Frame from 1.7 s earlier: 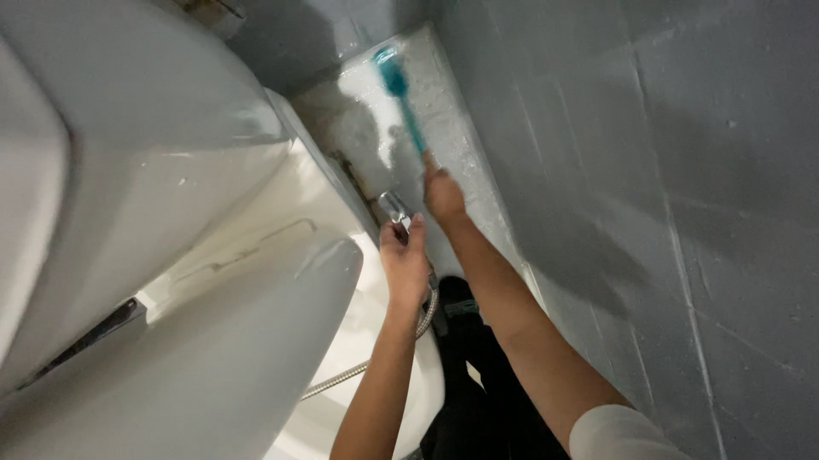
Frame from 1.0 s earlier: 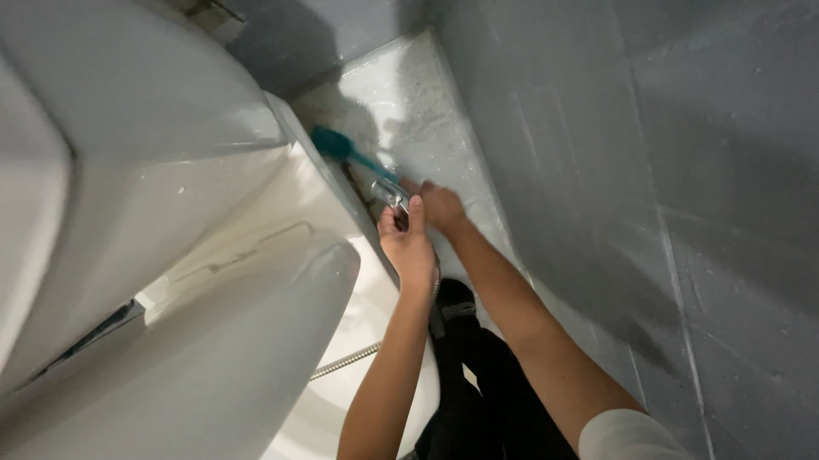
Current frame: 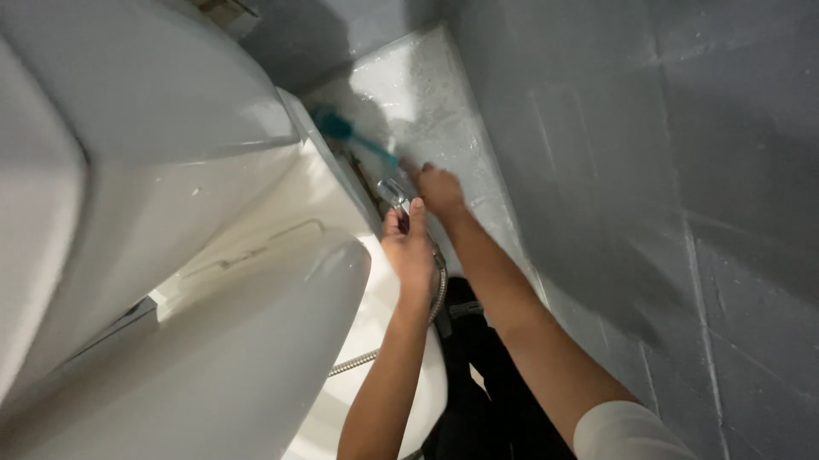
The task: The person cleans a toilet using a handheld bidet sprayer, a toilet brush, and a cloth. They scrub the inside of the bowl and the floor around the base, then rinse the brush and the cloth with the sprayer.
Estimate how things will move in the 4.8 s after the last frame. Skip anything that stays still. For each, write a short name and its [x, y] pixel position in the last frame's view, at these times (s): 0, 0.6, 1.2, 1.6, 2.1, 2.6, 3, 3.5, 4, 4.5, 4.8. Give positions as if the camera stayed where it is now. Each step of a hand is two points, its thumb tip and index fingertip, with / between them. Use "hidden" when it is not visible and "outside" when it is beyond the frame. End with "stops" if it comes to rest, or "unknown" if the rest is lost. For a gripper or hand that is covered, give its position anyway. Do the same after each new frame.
chrome bidet sprayer: [395, 199] [409, 195] [431, 205] [429, 209] [428, 211] [439, 214] [447, 232] [459, 253] [478, 275] [477, 263] [492, 296]
teal long-handled scrub brush: [365, 143] [450, 85] [483, 166] [484, 147] [430, 146] [427, 174] [478, 180] [452, 190] [473, 196] [481, 204] [492, 209]
left hand: [423, 204]/[422, 215] [438, 203]/[435, 221] [458, 217]/[452, 232] [456, 218]/[450, 236] [451, 218]/[448, 240] [461, 224]/[456, 244] [466, 243]/[455, 270] [487, 274]/[457, 278] [495, 304]/[468, 300] [501, 297]/[462, 261] [507, 331]/[488, 303]
right hand: [421, 186]/[407, 171] [479, 162]/[480, 136] [491, 242]/[503, 220] [498, 225]/[506, 204] [448, 217]/[451, 189] [454, 245]/[454, 220] [488, 250]/[494, 226] [468, 269]/[477, 241] [477, 269]/[489, 248] [483, 276]/[495, 256] [493, 283]/[506, 263]

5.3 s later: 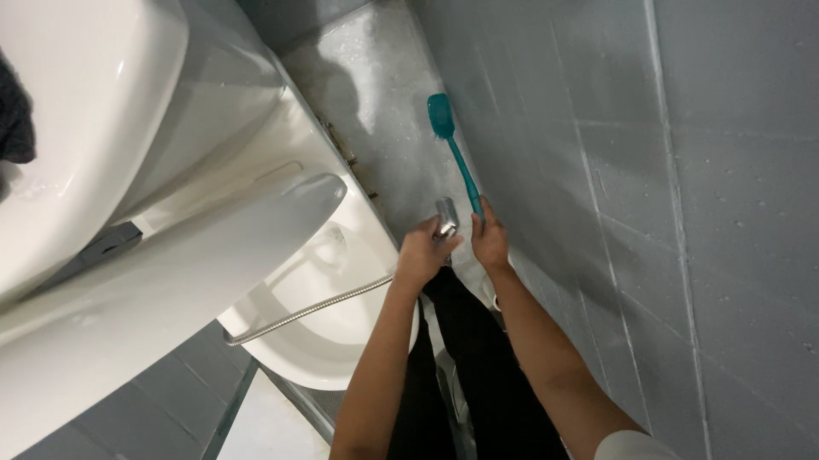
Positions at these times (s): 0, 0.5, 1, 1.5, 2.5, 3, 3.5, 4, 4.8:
chrome bidet sprayer: [447, 218] [467, 209] [476, 203] [428, 203] [405, 213] [414, 212] [402, 203] [395, 199] [291, 371]
teal long-handled scrub brush: [456, 151] [470, 144] [481, 145] [456, 139] [424, 132] [403, 68] [403, 85] [389, 55] outside
left hand: [466, 242]/[446, 232] [484, 233]/[461, 204] [493, 228]/[471, 201] [448, 225]/[430, 205] [426, 233]/[399, 214] [428, 234]/[412, 220] [419, 224]/[408, 216] [411, 219]/[399, 208] [316, 386]/[301, 378]
right hand: [473, 213]/[480, 196] [483, 209]/[492, 191] [494, 196]/[501, 178] [472, 190]/[480, 172] [436, 138]/[442, 131] [445, 100]/[432, 76] [435, 76]/[430, 64] [401, 77]/[402, 26] [363, 265]/[362, 243]

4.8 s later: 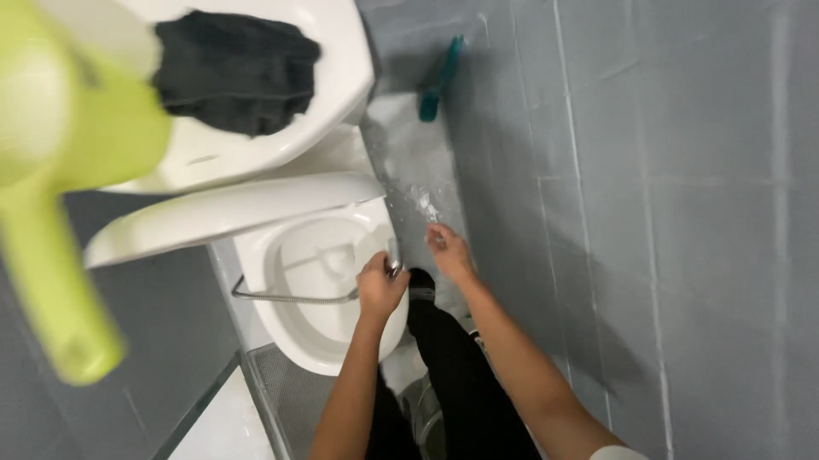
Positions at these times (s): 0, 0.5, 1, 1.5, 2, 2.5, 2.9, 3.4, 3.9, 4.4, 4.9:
chrome bidet sprayer: [393, 259] [211, 296] [64, 306] [74, 294] [97, 298] [93, 302] [72, 299] [161, 306] [330, 293] [365, 221] [334, 211]
black plunger: hidden [165, 148] [165, 148] [150, 148] [142, 148] [161, 161] [128, 189] [261, 262] [456, 221] [397, 124] [378, 95]
left hand: [405, 272]/[394, 267] [227, 302]/[224, 302] [82, 304]/[83, 306] [80, 289]/[83, 287] [106, 297]/[106, 294] [97, 299]/[101, 296] [82, 301]/[83, 293] [170, 326]/[168, 314] [332, 317]/[320, 308] [368, 241]/[357, 237] [338, 228]/[329, 228]
right hand: [426, 238]/[428, 228] [284, 250]/[285, 237] [98, 235]/[111, 217] [34, 178]/outside [25, 169]/outside [93, 210]/[71, 189] [11, 263]/outside outside/[215, 427] [438, 316]/[466, 298] [389, 154]/[408, 125] [371, 103]/[385, 74]

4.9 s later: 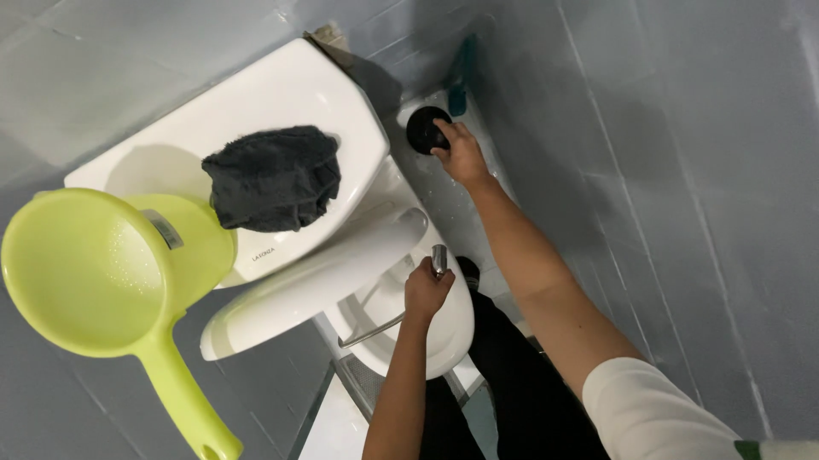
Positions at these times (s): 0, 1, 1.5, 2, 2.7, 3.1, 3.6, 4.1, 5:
chrome bidet sprayer: [439, 261] [455, 269] [505, 297] [527, 292] [516, 282] [518, 284] [507, 288] [506, 297] [483, 294]
white toilet brush with holder: [567, 298] [567, 298] [567, 298] [567, 298] [577, 257] [571, 257] [573, 269] [529, 240] [467, 215]
left hand: [449, 275]/[440, 277] [466, 283]/[453, 284] [516, 313]/[496, 306] [537, 307]/[524, 298] [528, 290]/[518, 289] [531, 290]/[519, 291] [520, 293]/[507, 288] [522, 302]/[509, 296] [500, 297]/[494, 299]
right hand: [434, 149]/[436, 119] [483, 228]/[487, 210] [557, 291]/[559, 280] [580, 296]/[587, 291] [574, 279]/[584, 269] [561, 282]/[563, 272] [565, 295]/[569, 287] [547, 274]/[549, 262] [495, 241]/[496, 231]

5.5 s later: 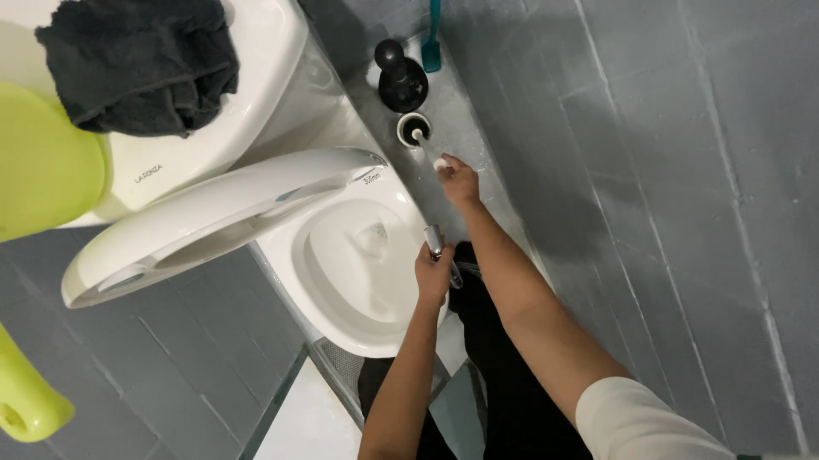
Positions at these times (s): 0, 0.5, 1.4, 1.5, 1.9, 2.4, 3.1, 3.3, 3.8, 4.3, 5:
chrome bidet sprayer: [434, 243] [432, 243] [369, 339] [334, 358] [213, 408] [63, 442] outside outside outside outside outside
white toilet brush with holder: [418, 135] [378, 102] stops
lime green water dipper: [36, 179] [36, 179] [36, 179] [36, 179] [36, 179] [36, 179] [36, 179] [36, 179] outside outside outside
left hand: [450, 242]/[446, 246] [450, 244]/[444, 248] [383, 342]/[388, 336] [345, 364]/[353, 356] [217, 413]/[241, 403] [48, 434]/[94, 429] outside outside outside outside outside
right hand: [439, 171]/[441, 157] [452, 178]/[457, 162] [380, 328]/[383, 329] [339, 351]/[342, 347] [221, 419]/[225, 401] [110, 385]/[115, 372] outside outside outside outside outside

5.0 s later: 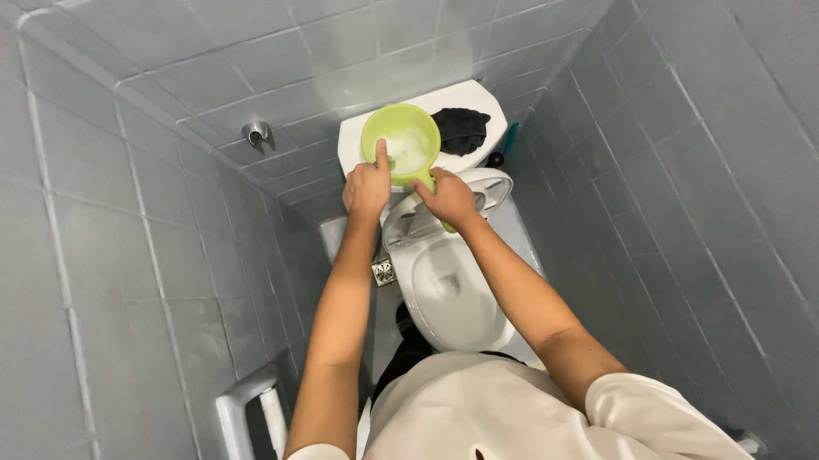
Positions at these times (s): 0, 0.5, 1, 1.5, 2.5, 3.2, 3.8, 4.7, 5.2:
chrome bidet sprayer: [383, 166] [384, 164] [382, 164] [391, 168] [386, 176] [398, 183] [407, 179] stops
lime green water dipper: [402, 148] [405, 147] [411, 151] [417, 155] [412, 168] [410, 150] stops
dark grey cloth: [461, 130] [461, 130] [461, 130] [461, 130] [461, 130] [461, 130] [462, 139] [488, 90] [492, 91]
left hand: [380, 141]/[375, 175] [377, 144]/[379, 175] [372, 145]/[376, 174] [380, 138]/[379, 176] [375, 153]/[377, 188] [387, 171]/[397, 200] [397, 166]/[408, 196] stops
right hand: [417, 183]/[431, 179] [418, 161]/[413, 151] [418, 171]/[419, 149] [426, 177]/[426, 147] [418, 191]/[406, 179] [421, 181]/[410, 172] [467, 158]/[459, 120] [510, 35]/[490, 42] [541, 12]/[516, 48]

